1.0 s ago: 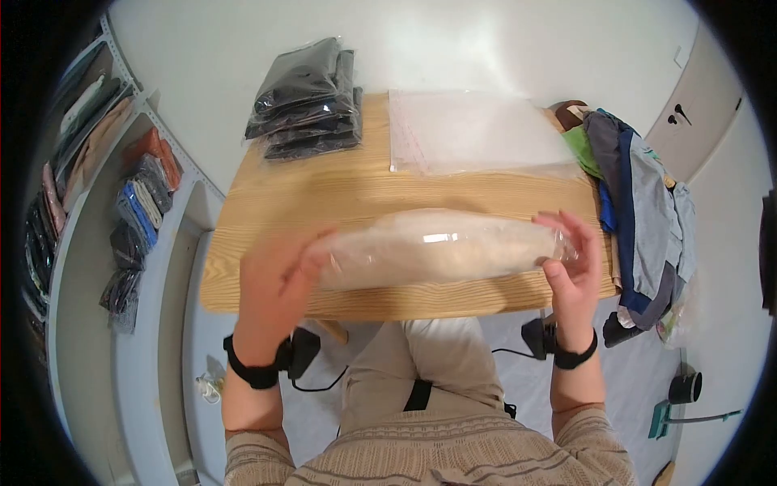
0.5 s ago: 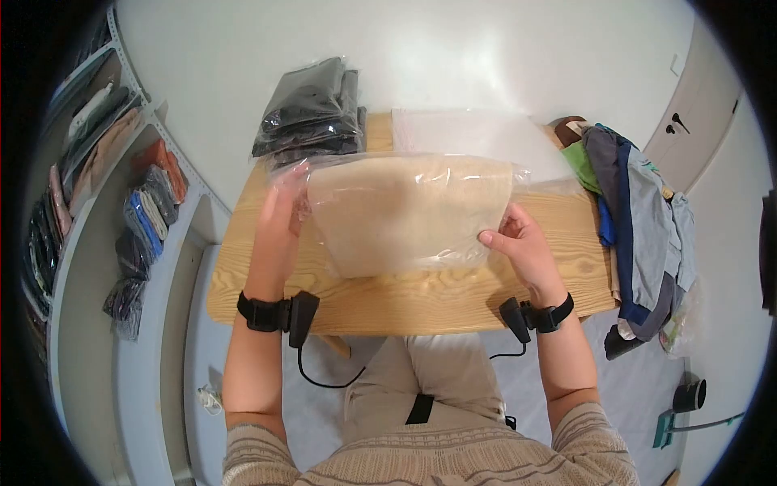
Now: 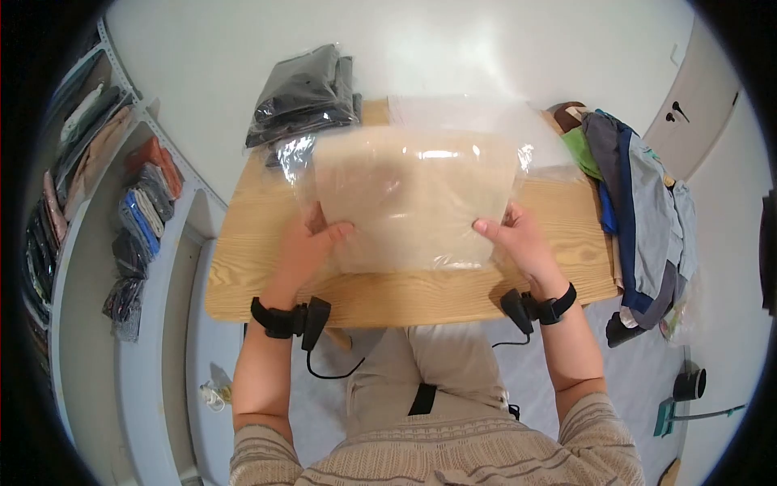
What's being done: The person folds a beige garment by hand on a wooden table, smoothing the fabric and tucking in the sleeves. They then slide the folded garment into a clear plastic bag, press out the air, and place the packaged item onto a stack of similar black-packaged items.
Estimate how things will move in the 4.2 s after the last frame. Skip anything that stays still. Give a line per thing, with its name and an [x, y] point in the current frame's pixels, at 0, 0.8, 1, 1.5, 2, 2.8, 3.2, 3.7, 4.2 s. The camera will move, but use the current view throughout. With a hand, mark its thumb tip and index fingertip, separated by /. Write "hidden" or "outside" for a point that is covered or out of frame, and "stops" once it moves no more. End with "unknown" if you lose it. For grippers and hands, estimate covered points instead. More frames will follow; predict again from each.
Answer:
folded beige garment in clear plastic bag: [413, 200] [408, 250] [409, 255] [402, 199] [310, 60] stops
left hand: [351, 227]/[344, 197] [337, 244]/[353, 243] [349, 248]/[362, 243] [314, 200]/[336, 187] [294, 54]/[288, 61] [278, 79]/[296, 87] [364, 136]/[365, 134] [410, 154]/[412, 145] [407, 169]/[411, 163]
right hand: [474, 223]/[471, 204] [484, 266]/[471, 250] [486, 262]/[474, 244] [525, 251]/[494, 244] [518, 257]/[492, 244] [513, 262]/[489, 247] [469, 283]/[465, 264] [407, 280]/[414, 299] [401, 288]/[419, 304]

